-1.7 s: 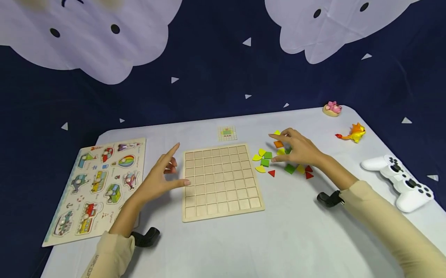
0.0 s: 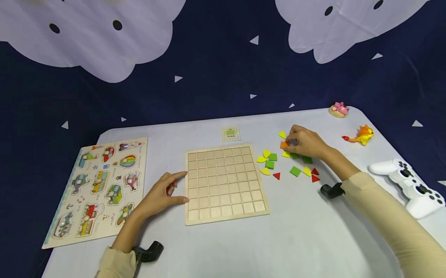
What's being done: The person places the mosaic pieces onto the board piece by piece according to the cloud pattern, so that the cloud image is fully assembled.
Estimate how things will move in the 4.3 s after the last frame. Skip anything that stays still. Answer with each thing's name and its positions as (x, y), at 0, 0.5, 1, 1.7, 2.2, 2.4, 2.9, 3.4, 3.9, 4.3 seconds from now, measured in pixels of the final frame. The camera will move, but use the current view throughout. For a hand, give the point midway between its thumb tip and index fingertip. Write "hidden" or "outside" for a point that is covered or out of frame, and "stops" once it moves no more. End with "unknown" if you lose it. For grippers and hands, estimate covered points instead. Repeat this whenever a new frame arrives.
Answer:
orange square tile: (284, 145) (269, 147) (238, 153) (220, 161) stops
yellow quarter-circle tile: (266, 154) (266, 154) (266, 154) (266, 154) (266, 154) (266, 154) (266, 154) (263, 152) (263, 150) (250, 152)
right hand: (287, 147) (272, 148) (241, 154) (221, 162) (225, 159) (238, 154) (268, 151) (265, 153) (266, 153) (254, 154)

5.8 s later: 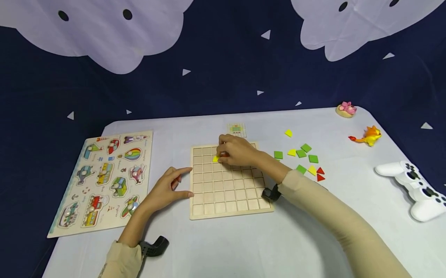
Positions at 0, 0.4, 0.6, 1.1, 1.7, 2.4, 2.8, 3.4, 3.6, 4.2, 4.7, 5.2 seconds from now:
yellow quarter-circle tile: (266, 157) (266, 157) (266, 157) (266, 157) (266, 153) (268, 153) (266, 152) (235, 156) (225, 159) (208, 166) stops
right hand: (219, 160) (228, 152) (246, 149) (267, 157) (269, 156) (271, 154) (270, 154) (240, 157) (229, 161) (212, 167) stops

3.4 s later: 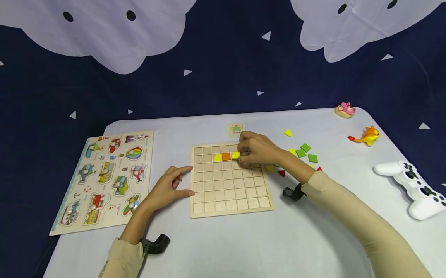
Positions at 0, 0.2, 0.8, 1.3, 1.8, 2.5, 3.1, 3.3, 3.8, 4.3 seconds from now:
yellow quarter-circle tile: (236, 155) (226, 158) (209, 165) stops
yellow quarter-circle tile: (270, 168) hidden hidden hidden hidden (269, 168) (269, 168) (269, 168) (262, 167) (234, 172)
right hand: (240, 157) (230, 161) (212, 166) (210, 167) (211, 167) (269, 168) (274, 170) (274, 171) (267, 170) (239, 175)

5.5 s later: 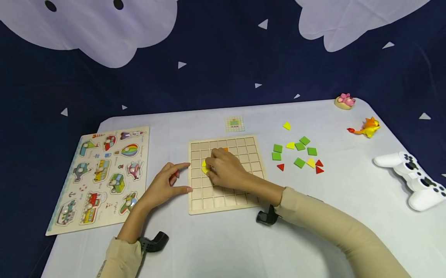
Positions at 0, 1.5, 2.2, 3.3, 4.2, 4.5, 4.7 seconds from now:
yellow quarter-circle tile: (286, 126) (286, 125) (287, 125) (241, 147) (231, 150) stops
right hand: (209, 172) (289, 126) (289, 127) (241, 148) (232, 153) (233, 153) (239, 149)

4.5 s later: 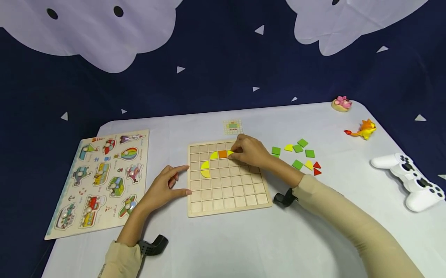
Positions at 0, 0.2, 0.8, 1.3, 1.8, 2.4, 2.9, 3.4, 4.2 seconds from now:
yellow quarter-circle tile: (289, 148) (289, 148) (289, 148) (286, 146) (285, 145) (271, 150) (251, 156) (242, 159) (242, 160)
right hand: (231, 155) (237, 152) (287, 146) (291, 149) (288, 148) (274, 153) (252, 160) (244, 163) (263, 157)

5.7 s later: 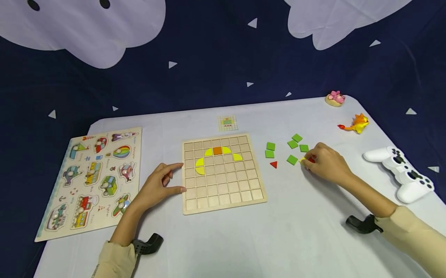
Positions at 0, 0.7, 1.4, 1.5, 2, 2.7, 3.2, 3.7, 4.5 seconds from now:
yellow quarter-circle tile: (302, 161) (300, 162) (300, 161) (300, 161) (296, 158) (252, 162) (241, 164) stops
right hand: (306, 161) (304, 163) (303, 163) (303, 163) (298, 160) (254, 164) (242, 168) stops

